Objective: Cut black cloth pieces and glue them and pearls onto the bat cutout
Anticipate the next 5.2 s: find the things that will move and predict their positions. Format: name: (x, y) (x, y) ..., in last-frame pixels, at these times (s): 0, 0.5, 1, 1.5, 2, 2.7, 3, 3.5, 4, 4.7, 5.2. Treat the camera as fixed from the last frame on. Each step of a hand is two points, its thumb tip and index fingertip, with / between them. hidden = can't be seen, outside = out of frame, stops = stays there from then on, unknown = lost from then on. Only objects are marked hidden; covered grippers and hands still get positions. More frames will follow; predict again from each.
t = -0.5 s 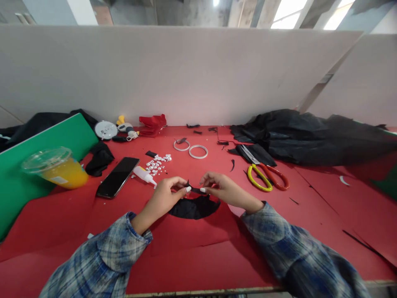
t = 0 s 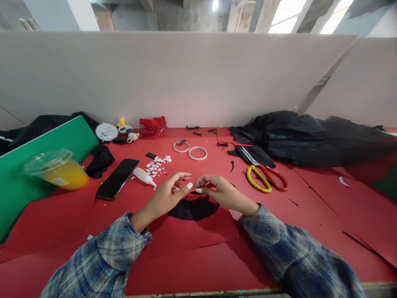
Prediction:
left hand: (190, 184)/(190, 177) (185, 187)/(185, 190) (185, 190)/(185, 194) (185, 193)/(179, 198) (184, 193)/(181, 199) (182, 196)/(179, 200) (182, 197)/(178, 201) (181, 198)/(176, 200) (180, 196)/(178, 200) (179, 188)/(178, 195) (183, 206)/(192, 197)
right hand: (199, 188)/(195, 189) (198, 188)/(199, 186) (200, 189)/(200, 187) (201, 190)/(200, 187) (202, 192)/(199, 189) (202, 191)/(199, 188) (202, 191)/(199, 189) (202, 193)/(198, 190) (197, 188)/(198, 188) (200, 201)/(192, 199) (202, 200)/(193, 200)

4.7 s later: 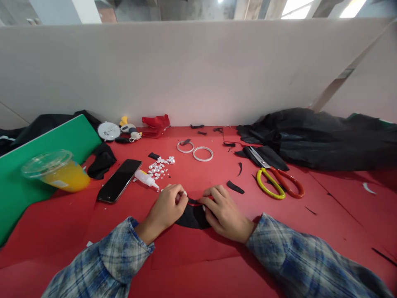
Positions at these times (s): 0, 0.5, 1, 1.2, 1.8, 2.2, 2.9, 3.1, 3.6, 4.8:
left hand: (184, 193)/(182, 201) (187, 212)/(197, 203) (188, 214)/(196, 207) (188, 214)/(196, 207) (192, 219)/(199, 205) (187, 211)/(195, 201) (186, 215)/(196, 204) (191, 221)/(196, 204) (189, 221)/(195, 203) (185, 212)/(191, 206)
right hand: (206, 208)/(197, 205) (209, 207)/(199, 206) (209, 207)/(199, 206) (210, 206)/(199, 205) (222, 209)/(209, 203) (223, 205)/(212, 200) (221, 208)/(207, 198) (219, 207)/(206, 197) (220, 208)/(205, 198) (220, 211)/(205, 203)

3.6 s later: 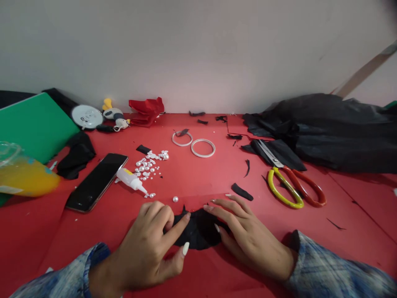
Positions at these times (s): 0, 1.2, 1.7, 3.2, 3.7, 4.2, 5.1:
black cloth bat cutout: (198, 230) (198, 230) (198, 230) (191, 237) (194, 240) (198, 231) (198, 231)
small white glue bottle: (131, 180) (131, 180) (131, 180) (131, 172) (146, 179) (142, 182) (142, 182)
red paper sheet: (198, 253) (198, 253) (198, 253) (190, 258) (198, 263) (203, 246) (203, 246)
left hand: (183, 241)/(190, 215) (177, 228)/(185, 217) (176, 232)/(185, 217) (127, 175)/(141, 160) (146, 179)/(150, 168) (175, 250)/(199, 234) (171, 248)/(193, 227)
right hand: (222, 222)/(205, 209) (223, 224)/(204, 215) (213, 227)/(190, 215) outside/(170, 282) (205, 286)/(196, 266) (192, 297)/(183, 276) (194, 292)/(184, 274)

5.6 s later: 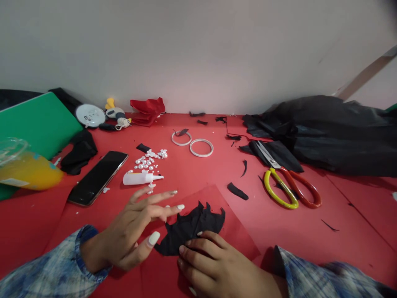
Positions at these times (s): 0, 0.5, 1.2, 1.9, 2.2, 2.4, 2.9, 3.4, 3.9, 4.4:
large white half pearl: (167, 207) (167, 207) (167, 207) (167, 207) (167, 207) (167, 207) (162, 213) (148, 231) stops
left hand: (155, 232)/(176, 216) (167, 227)/(173, 219) (138, 179)/(144, 166) (169, 230)/(191, 218) (168, 226)/(189, 219) (167, 225)/(189, 219) (162, 226)/(186, 215) (162, 225)/(181, 223) (156, 230)/(177, 202) (168, 258)/(177, 202)

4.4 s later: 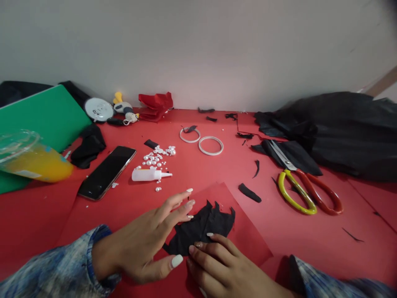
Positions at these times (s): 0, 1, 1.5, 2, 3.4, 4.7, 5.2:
narrow black cloth strip: (200, 213) hidden hidden hidden hidden (206, 207) (206, 203)
left hand: (178, 259)/(190, 203) (172, 179)/(210, 158) (185, 297)/(191, 233) (228, 176)/(250, 147) (273, 178)/(274, 143) (213, 275)/(210, 266) (215, 278)/(208, 267)
right hand: (198, 287)/(188, 271) (227, 182)/(234, 190) (316, 167)/(303, 171) (266, 72)/(267, 54) (263, 89)/(269, 66) (211, 198)/(213, 201) (211, 198)/(212, 197)

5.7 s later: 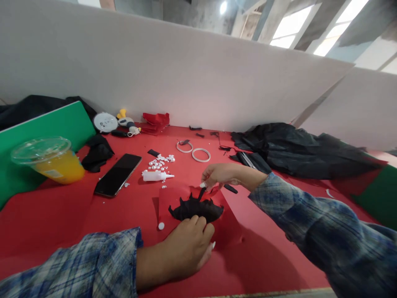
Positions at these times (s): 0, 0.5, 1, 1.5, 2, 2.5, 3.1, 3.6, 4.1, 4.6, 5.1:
narrow black cloth strip: (202, 194) (201, 192) (199, 190) (200, 189) (202, 190) (200, 196) (202, 198) (203, 200) stops
left hand: (213, 245)/(207, 241) (212, 245)/(207, 241) (212, 245)/(207, 242) (212, 244)/(206, 243) (187, 189)/(188, 191) (193, 190)/(192, 195) (193, 196)/(195, 193) (196, 190)/(192, 199) (192, 191)/(191, 196) (192, 192)/(192, 196) (192, 195)/(192, 198)
right hand: (204, 186)/(203, 184) (202, 185)/(202, 182) (201, 183)/(202, 183) (205, 182)/(205, 181) (209, 183)/(211, 184) (206, 189)/(209, 192) (210, 192)/(212, 196) (210, 194)/(212, 198) (208, 196)/(211, 201) (209, 196)/(214, 201) (211, 199)/(213, 201)

